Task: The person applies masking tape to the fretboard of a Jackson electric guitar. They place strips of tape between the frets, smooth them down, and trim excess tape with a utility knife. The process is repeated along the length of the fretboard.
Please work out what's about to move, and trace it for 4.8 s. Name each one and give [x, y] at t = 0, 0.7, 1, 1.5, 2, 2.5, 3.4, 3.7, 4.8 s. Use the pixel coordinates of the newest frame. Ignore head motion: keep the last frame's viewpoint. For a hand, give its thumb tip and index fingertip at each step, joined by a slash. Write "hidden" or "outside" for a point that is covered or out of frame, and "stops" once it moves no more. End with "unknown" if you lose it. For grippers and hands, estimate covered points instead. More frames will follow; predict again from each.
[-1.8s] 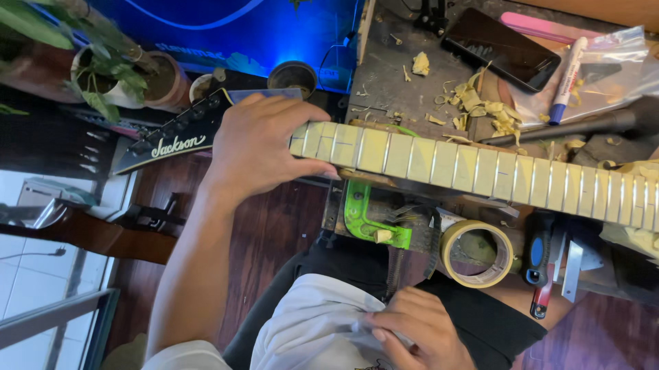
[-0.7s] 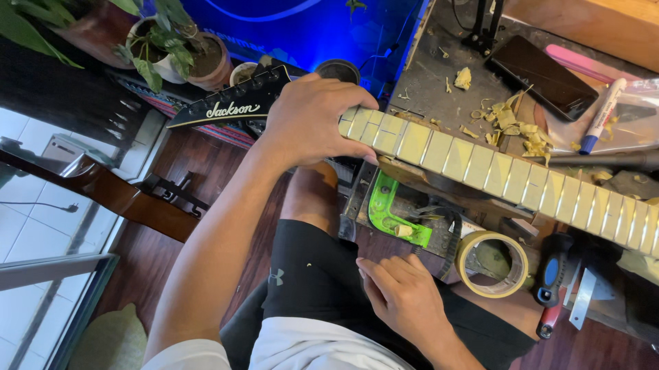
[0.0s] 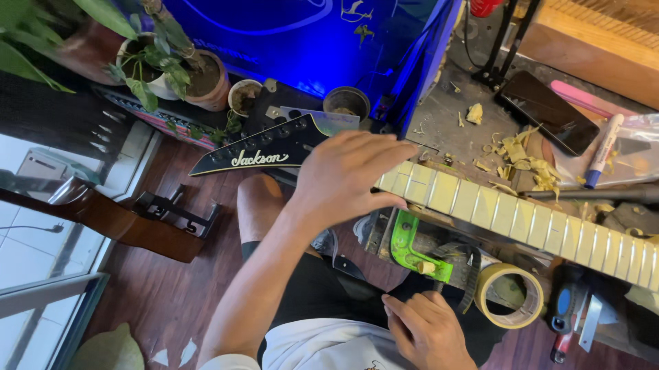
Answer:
narrow masking tape strip: hidden [353, 165] [350, 163] [346, 155] [406, 61] [345, 189] [338, 181] [345, 160] [351, 157]
left hand: [410, 210]/[411, 154] [348, 182]/[350, 187] [343, 181]/[346, 186] [328, 194]/[327, 204] [336, 191]/[340, 195] [347, 187]/[351, 176] [326, 153]/[325, 142] [351, 132]/[359, 128] [357, 130]/[364, 118]
right hand: [389, 308]/[386, 299] [412, 224]/[406, 215] [390, 193]/[379, 188] [344, 170]/[345, 174] [406, 76]/[412, 81] [355, 198]/[358, 183] [350, 208]/[352, 218] [339, 187]/[327, 198] [343, 187]/[333, 194]

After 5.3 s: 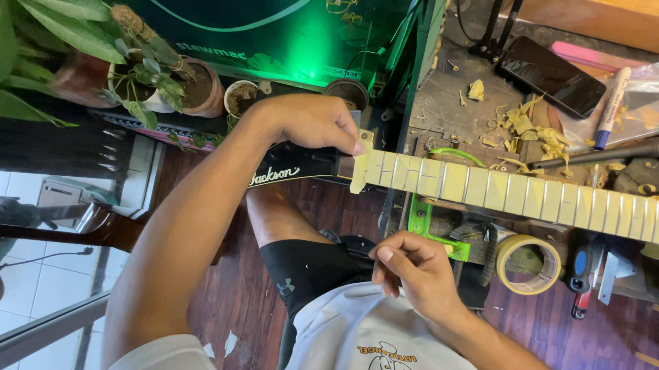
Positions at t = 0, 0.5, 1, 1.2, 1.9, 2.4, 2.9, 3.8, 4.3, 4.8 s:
silver utility knife blade: [608, 277] [608, 277] [608, 277] [608, 277] [608, 277] [608, 277] [620, 308] [383, 170] [372, 164] [369, 155]
left hand: [364, 151]/[342, 161] [358, 171]/[334, 160] [356, 176]/[356, 170] [357, 164]/[351, 168] [367, 147]/[362, 160] [363, 142]/[356, 155] [367, 130]/[376, 132] [346, 182]/[353, 137] [342, 188]/[351, 135] [340, 187]/[350, 136]
right hand: [383, 247]/[376, 260] [386, 253]/[378, 264] [382, 252]/[374, 261] [383, 255]/[375, 264] [431, 291]/[423, 298] [610, 307]/[610, 304] [622, 330]/[652, 322] [389, 196]/[389, 172] [382, 184]/[374, 167] [379, 186]/[367, 168]

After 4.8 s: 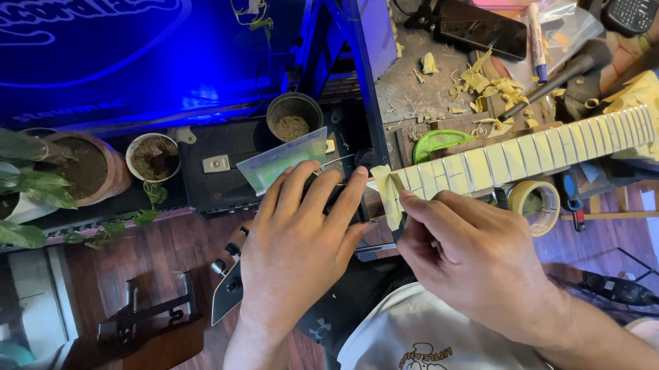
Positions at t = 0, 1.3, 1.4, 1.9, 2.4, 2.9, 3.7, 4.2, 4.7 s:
silver utility knife blade: [399, 187] [427, 269] [434, 268] [460, 259] [460, 256] [458, 251] [457, 252] [449, 257] [462, 238]
left hand: [364, 229]/[359, 171] [388, 212]/[365, 168] [392, 209]/[369, 172] [397, 208]/[397, 188] [401, 191]/[391, 196] [399, 188]/[391, 197] [432, 173]/[391, 160] [412, 241]/[388, 231] [450, 253]/[440, 254]
right hand: [421, 214]/[405, 202] [444, 294]/[435, 280] [450, 291]/[441, 279] [483, 267]/[463, 260] [481, 265]/[464, 257] [478, 259]/[463, 251] [475, 259]/[460, 251] [466, 265]/[452, 256] [480, 249]/[466, 239]

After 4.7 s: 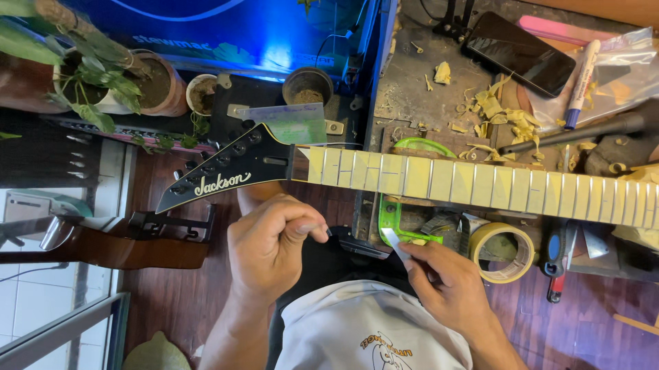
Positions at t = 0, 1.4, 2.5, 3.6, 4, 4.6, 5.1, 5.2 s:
silver utility knife blade: [396, 245] [415, 246] [420, 255] [419, 256] [417, 256] [425, 257] [419, 246] [418, 244]
wide masking tape piece with pen mark: [392, 175] [392, 175] [385, 177] [396, 178] [398, 178] [411, 133] [405, 131] [404, 131]
left hand: [306, 217]/[315, 223] [346, 139]/[438, 79] [374, 202]/[375, 201] [389, 196]/[390, 200] [383, 176]/[387, 191] [409, 109]/[410, 112] [393, 106]/[400, 108] [392, 105]/[398, 110]
right hand: [410, 263]/[402, 249] [425, 265]/[416, 253] [429, 274]/[421, 261] [427, 275]/[419, 263] [426, 275]/[417, 262] [432, 273]/[424, 260] [423, 269]/[419, 250] [423, 266]/[419, 246]

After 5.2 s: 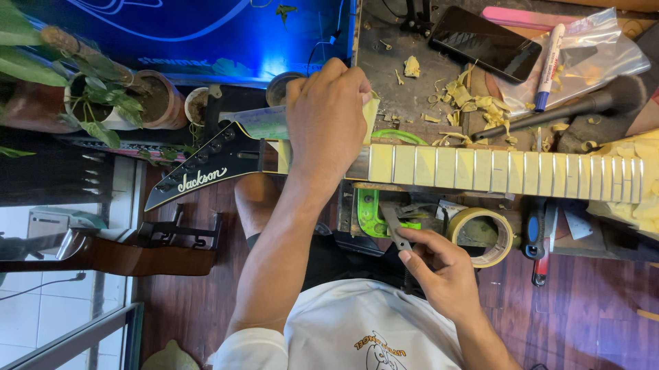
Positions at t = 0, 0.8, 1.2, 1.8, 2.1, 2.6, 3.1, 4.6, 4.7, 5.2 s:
silver utility knife blade: [395, 229] [384, 226] [382, 225] [386, 229] [388, 224] [370, 210] stops
wide masking tape piece with pen mark: [370, 119] [374, 114] [373, 110] [370, 105] [360, 106] [385, 143] [397, 210] [384, 223] [384, 229] [390, 236]
left hand: [358, 96]/[364, 100] [369, 94]/[367, 105] [346, 101]/[361, 90] [348, 109]/[358, 67] [333, 111]/[342, 86] [365, 131]/[366, 139] [348, 205]/[364, 171] [380, 232]/[376, 246] [380, 234]/[377, 249] [381, 242]/[379, 255]
right hand: [403, 252]/[399, 232] [386, 254]/[391, 239] [372, 253]/[375, 243] [371, 253]/[374, 243] [372, 251]/[375, 240] [400, 249]/[400, 235] [412, 228]/[420, 207] [399, 246]/[404, 243] [399, 250]/[403, 251] [406, 248]/[405, 252]

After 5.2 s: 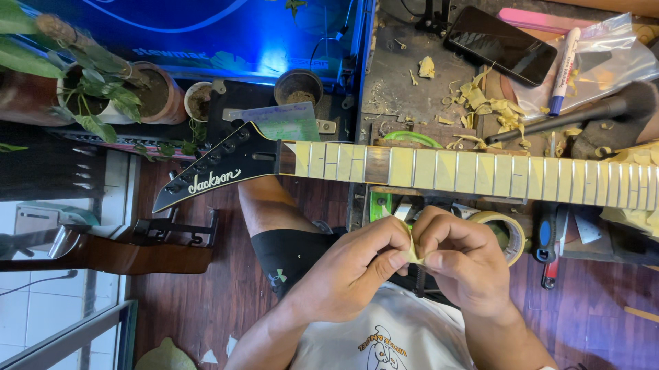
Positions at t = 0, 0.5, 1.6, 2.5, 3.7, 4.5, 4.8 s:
wide masking tape piece with pen mark: [412, 245] [409, 261] [364, 275] [375, 269] [369, 205] [380, 169] [380, 168]
torn half strip of masking tape: hidden [456, 240] [446, 205] [447, 173] stops
left hand: [407, 252]/[402, 265] [383, 261]/[384, 271] [343, 282]/[344, 292] [356, 262]/[362, 273] [362, 191]/[363, 199] [382, 138]/[383, 145] [382, 137]/[383, 142]
right hand: [427, 256]/[426, 260] [483, 226]/[473, 231] [457, 206]/[475, 203] [387, 257]/[378, 254] [378, 221]/[374, 243] [380, 198]/[363, 204] [381, 198]/[364, 203]

